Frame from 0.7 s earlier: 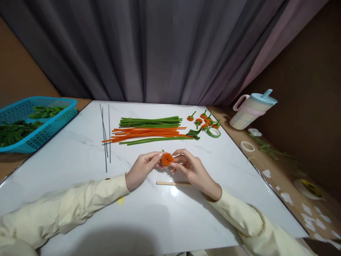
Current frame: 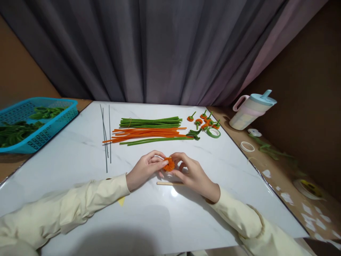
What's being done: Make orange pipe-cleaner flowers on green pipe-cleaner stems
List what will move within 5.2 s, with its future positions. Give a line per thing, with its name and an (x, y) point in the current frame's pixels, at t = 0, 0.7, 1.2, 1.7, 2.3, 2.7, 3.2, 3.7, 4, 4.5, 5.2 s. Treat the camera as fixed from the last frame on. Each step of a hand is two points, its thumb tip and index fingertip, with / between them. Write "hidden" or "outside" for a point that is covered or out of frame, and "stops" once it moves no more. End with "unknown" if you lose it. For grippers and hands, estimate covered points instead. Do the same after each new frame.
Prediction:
left hand: (169, 161)/(166, 158) (163, 158)/(167, 158) (170, 164)/(167, 161) (167, 158)/(166, 171) (168, 159)/(160, 169) (165, 164)/(161, 167) (166, 165)/(159, 170) (172, 166)/(162, 173) (173, 166)/(162, 172) (169, 165)/(163, 174) (166, 157)/(170, 157)
right hand: (170, 170)/(170, 161) (179, 169)/(171, 163) (175, 162)/(173, 158) (172, 162)/(171, 157) (174, 165)/(170, 163) (170, 173)/(165, 170) (168, 176)/(166, 174) (177, 180)/(173, 180) (178, 178)/(173, 180) (174, 173)/(170, 162) (177, 168)/(176, 157)

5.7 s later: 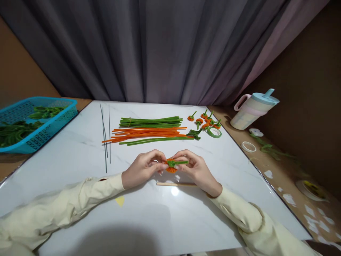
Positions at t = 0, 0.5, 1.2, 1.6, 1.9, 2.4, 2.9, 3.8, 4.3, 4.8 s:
orange pipe-cleaner flower with green stem: (172, 166) (172, 166) (167, 157) (168, 158) (167, 157) (169, 161) (169, 163) (169, 175) (168, 178) (168, 178)
left hand: (167, 165)/(165, 164) (168, 167)/(164, 168) (165, 158)/(166, 160) (163, 163)/(162, 162) (162, 164)/(160, 162) (165, 161)/(162, 165) (166, 169)/(169, 160) (162, 179)/(170, 177) (163, 179)/(170, 181) (165, 185)/(171, 181)
right hand: (175, 166)/(174, 159) (175, 165)/(173, 161) (172, 165)/(173, 157) (171, 165)/(173, 157) (177, 165)/(173, 159) (176, 166)/(169, 164) (173, 169)/(169, 168) (174, 178)/(168, 178) (175, 181)/(170, 182) (170, 183)/(171, 182)

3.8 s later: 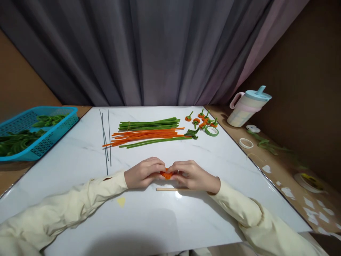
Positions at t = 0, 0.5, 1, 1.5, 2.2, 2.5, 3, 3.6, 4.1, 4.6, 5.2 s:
orange pipe-cleaner flower with green stem: (167, 174) (167, 177) (166, 177) (168, 177) (166, 178) (166, 179) (165, 183) (165, 173) (164, 164) stops
short wooden stick: (172, 190) (172, 190) (167, 189) (163, 189) (162, 192) (165, 195) (170, 191) stops
left hand: (161, 178)/(169, 176) (161, 178)/(169, 180) (164, 184)/(169, 180) (165, 183)/(168, 179) (169, 186)/(167, 178) (170, 189)/(164, 182) (168, 194)/(167, 184) (168, 181)/(170, 169) (166, 171)/(169, 157) (164, 160)/(168, 158) (165, 163)/(165, 157)
right hand: (172, 176)/(166, 176) (173, 180)/(168, 180) (168, 182)/(169, 180) (167, 180)/(168, 181) (167, 183)/(167, 182) (170, 184)/(167, 185) (169, 186)/(165, 189) (175, 178)/(168, 171) (171, 169)/(169, 164) (172, 165)/(170, 161) (169, 167)/(167, 161)

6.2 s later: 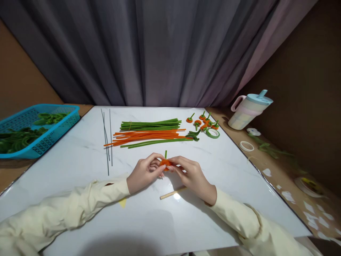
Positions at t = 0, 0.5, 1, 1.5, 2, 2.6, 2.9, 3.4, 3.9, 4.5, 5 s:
left hand: (165, 167)/(164, 161) (165, 170)/(166, 163) (165, 168)/(165, 164) (165, 169)/(168, 169) (165, 167)/(168, 166) (169, 169)/(170, 181) (166, 161)/(169, 179) (162, 166)/(169, 161) (162, 168)/(169, 163) (162, 170)/(168, 168) (162, 169)/(167, 166)
right hand: (171, 166)/(166, 165) (171, 167)/(166, 166) (171, 167)/(167, 166) (175, 170)/(164, 164) (174, 166)/(166, 161) (165, 179)/(161, 161) (166, 177)/(166, 164) (167, 170)/(171, 161) (166, 172)/(169, 163) stops

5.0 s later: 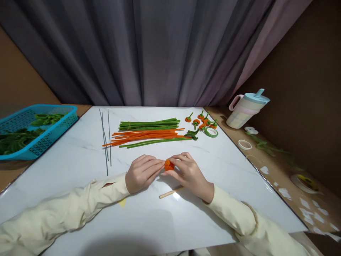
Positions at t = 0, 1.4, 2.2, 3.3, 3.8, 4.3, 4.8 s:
left hand: (161, 169)/(166, 166) (164, 169)/(166, 166) (159, 168)/(164, 166) (163, 161)/(164, 169) (162, 160)/(165, 167) (162, 159)/(165, 164) (161, 169)/(168, 169)
right hand: (164, 173)/(167, 164) (173, 167)/(163, 161) (169, 168)/(166, 169) (167, 167)/(164, 163) (169, 167)/(164, 157) (170, 167)/(162, 158) (168, 164)/(165, 168)

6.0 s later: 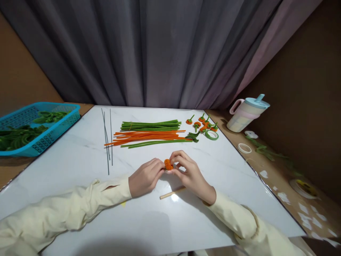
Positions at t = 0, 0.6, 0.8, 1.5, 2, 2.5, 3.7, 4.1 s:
orange pipe-cleaner flower with green stem: (168, 165) (167, 165) (167, 164) (168, 166) (167, 163) (168, 163) (167, 172) (165, 169)
left hand: (163, 170)/(167, 172) (164, 162)/(167, 161) (164, 162)/(165, 160) (166, 167)/(166, 167) (167, 161)/(163, 162) (166, 166)/(169, 161) (164, 174)/(166, 173) (165, 174)/(163, 174)
right hand: (168, 168)/(171, 169) (170, 166)/(169, 165) (171, 164)/(167, 164) (169, 162)/(168, 165) (170, 163)/(168, 162) (172, 163)/(171, 159) (171, 175)/(168, 174) (169, 179)/(168, 177)

